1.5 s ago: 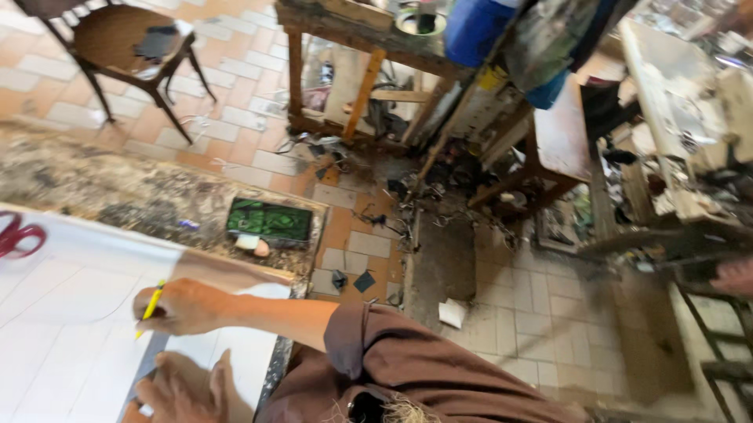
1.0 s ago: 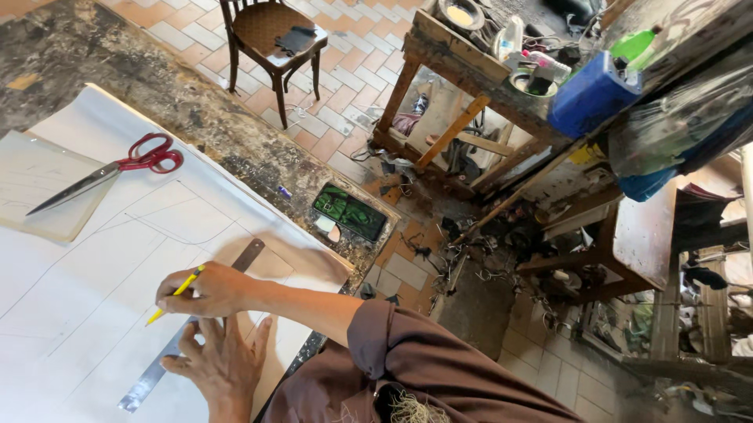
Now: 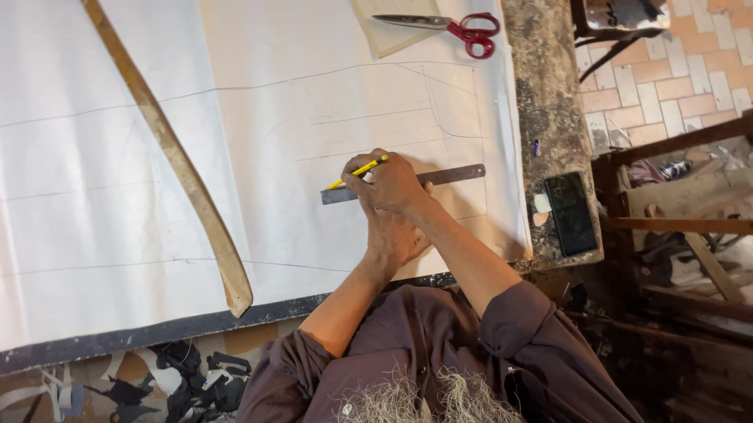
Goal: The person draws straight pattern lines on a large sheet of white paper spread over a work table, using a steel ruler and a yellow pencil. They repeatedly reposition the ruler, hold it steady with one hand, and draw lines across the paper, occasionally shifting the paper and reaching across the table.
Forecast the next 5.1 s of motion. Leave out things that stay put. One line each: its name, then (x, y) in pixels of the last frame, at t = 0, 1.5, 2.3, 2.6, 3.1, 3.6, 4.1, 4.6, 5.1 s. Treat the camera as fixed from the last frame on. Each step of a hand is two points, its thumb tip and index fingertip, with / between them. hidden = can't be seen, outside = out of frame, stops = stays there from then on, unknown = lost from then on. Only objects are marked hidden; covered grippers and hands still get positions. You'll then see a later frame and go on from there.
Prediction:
yellow pencil: (358, 172) (499, 151) (516, 236) (510, 238) stops
steel ruler: (404, 184) (416, 193) (443, 181) (433, 186) (435, 189) (442, 183) (447, 183) (398, 237) (393, 244)
left hand: (438, 233)/(426, 180) (447, 231)/(439, 192) (466, 219)/(461, 180) (455, 221)/(453, 184) (453, 222)/(450, 190) (462, 218)/(461, 183) (468, 216)/(466, 181) (419, 263)/(413, 235) (416, 267)/(403, 242)
right hand: (348, 178)/(352, 176) (498, 165)/(494, 157) (507, 245)/(508, 225) (504, 253)/(507, 231) (512, 255)/(516, 237) (508, 251)/(508, 233) (506, 250)/(509, 233) (507, 251)/(511, 232) (507, 258)/(515, 238)

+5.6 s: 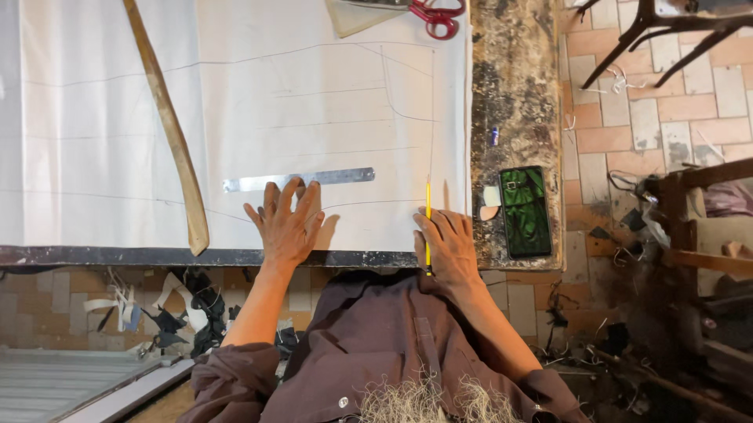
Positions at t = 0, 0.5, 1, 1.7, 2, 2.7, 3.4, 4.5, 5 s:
yellow pencil: (428, 226) (369, 173) (359, 158) (358, 153) (319, 148) (234, 148) (410, 190) (400, 124) (377, 97)
steel ruler: (299, 180) (286, 168) (280, 162) (284, 161) (280, 158) (293, 165) (284, 175) (277, 178) (271, 178)
left hand: (322, 213)/(313, 185) (298, 203)/(287, 172) (286, 195)/(275, 167) (291, 193)/(279, 165) (291, 194)/(278, 164) (293, 197)/(280, 171) (282, 192)/(275, 179) (245, 179)/(237, 157) (231, 166)/(227, 148)
right hand: (418, 233)/(418, 216) (359, 186)/(358, 169) (345, 162)/(345, 153) (344, 158)/(343, 146) (308, 147)/(309, 135) (227, 152)/(231, 148) (402, 194)/(400, 175) (368, 125)/(375, 122) (356, 98)/(356, 95)

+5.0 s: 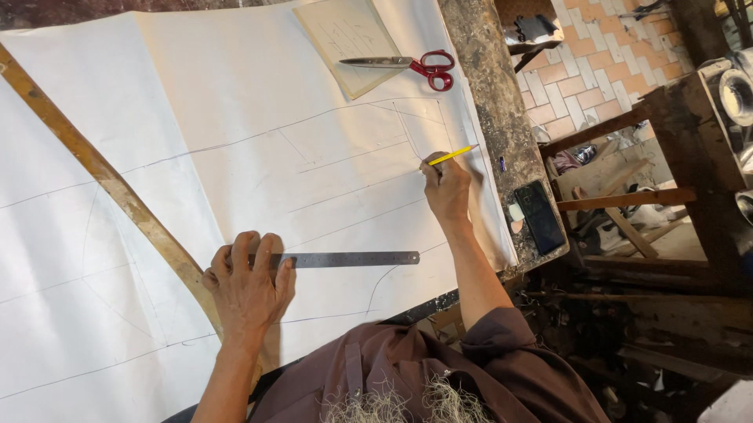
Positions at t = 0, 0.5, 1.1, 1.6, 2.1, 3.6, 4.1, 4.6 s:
yellow pencil: (448, 156) (439, 163) (390, 176) (402, 172) (314, 201) (462, 221) (439, 212) (448, 204)
left hand: (287, 262)/(271, 243) (287, 264)/(270, 244) (288, 264)/(271, 245) (287, 263)/(269, 244) (287, 265)/(269, 243) (288, 148)/(269, 111) (296, 167)/(276, 128) (278, 156)/(257, 125)
right hand: (422, 160)/(422, 157) (414, 169)/(413, 167) (380, 184)/(381, 180) (368, 184)/(368, 182) (310, 205)/(313, 201) (451, 207)/(458, 194) (422, 193)/(423, 186) (431, 184)/(432, 178)

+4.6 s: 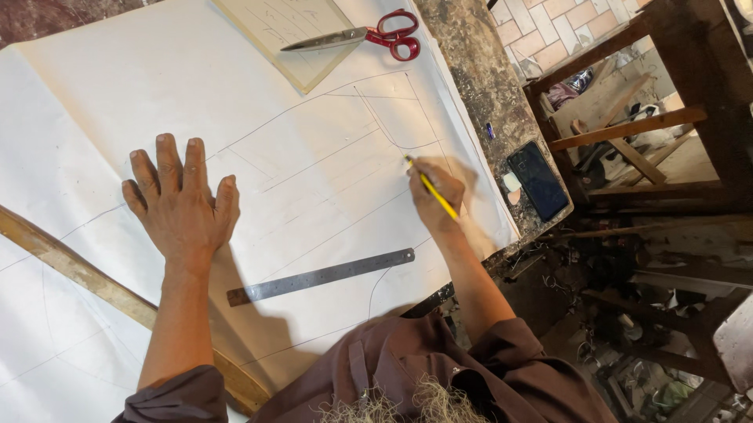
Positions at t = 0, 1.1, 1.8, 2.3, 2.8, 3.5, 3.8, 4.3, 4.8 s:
yellow pencil: (433, 190) (402, 159) (363, 182) (316, 212) (334, 198) (372, 181) (469, 245) (552, 273) (600, 237)
left hand: (230, 177)/(198, 145) (223, 179)/(193, 144) (221, 180)/(188, 144) (221, 179)/(186, 144) (220, 181)/(183, 145) (217, 180)/(182, 145) (218, 179)/(180, 144) (435, 220)/(436, 182) (376, 251)/(356, 243)
right hand: (411, 170)/(410, 163) (375, 138)/(373, 132) (334, 165)/(331, 160) (301, 192)/(296, 184) (299, 188)/(296, 181) (348, 163)/(344, 154) (458, 215)/(455, 203) (541, 249)/(541, 238) (566, 232)/(599, 206)

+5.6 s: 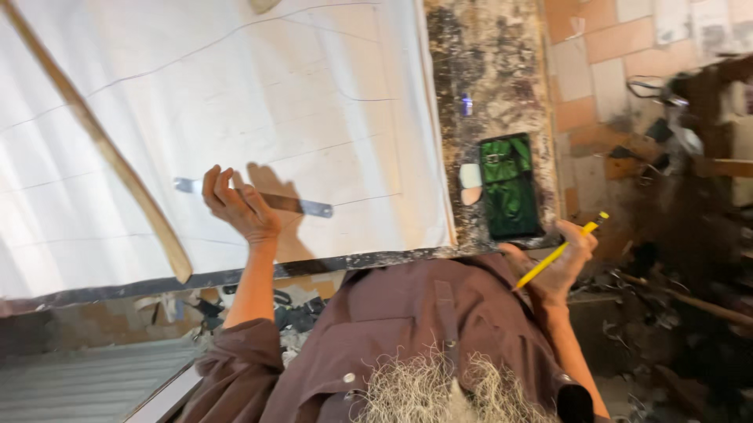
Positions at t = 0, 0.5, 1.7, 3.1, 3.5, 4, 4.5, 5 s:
yellow pencil: (560, 251) (557, 248) (557, 255) (556, 237) (574, 245) (592, 256) (594, 250) (608, 229)
steel ruler: (253, 197) (252, 215) (241, 222) (257, 232) (253, 233) (252, 232) (255, 227) (274, 207)
left hand: (244, 178)/(229, 162) (256, 212)/(237, 200) (247, 222)/(223, 214) (248, 229)/(224, 219) (243, 232)/(219, 220) (241, 233)/(217, 218) (248, 226)/(225, 214) (289, 205)/(246, 188)
right hand: (499, 244)/(560, 225) (497, 242)/(557, 222) (495, 246)/(560, 226) (522, 236)/(534, 195) (527, 236)/(553, 214) (565, 229)/(581, 224) (568, 224)/(579, 216) (583, 208)/(595, 208)

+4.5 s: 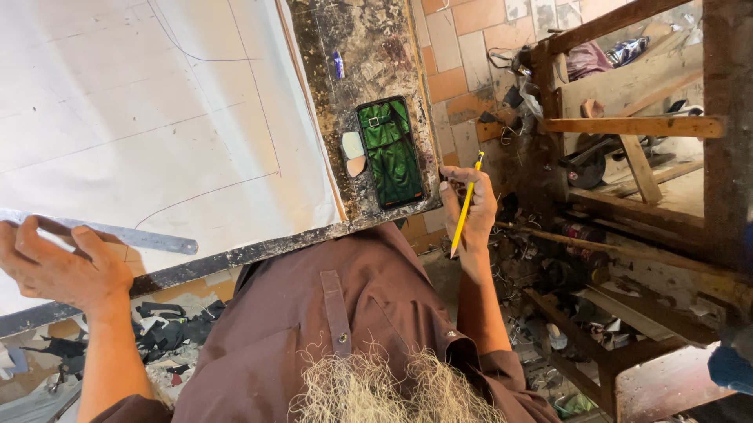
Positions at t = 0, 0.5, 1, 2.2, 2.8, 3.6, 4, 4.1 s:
yellow pencil: (467, 204) (477, 185) (480, 178) (117, 216) outside outside outside outside
steel ruler: (94, 231) (111, 204) (139, 182) (54, 175) outside outside outside outside
left hand: (77, 231)/(34, 220) (136, 198)/(63, 182) (161, 188)/(118, 153) outside outside outside outside outside
right hand: (445, 183)/(453, 175) (456, 168)/(465, 167) (463, 155)/(465, 145) (97, 238)/(73, 192) outside outside outside outside

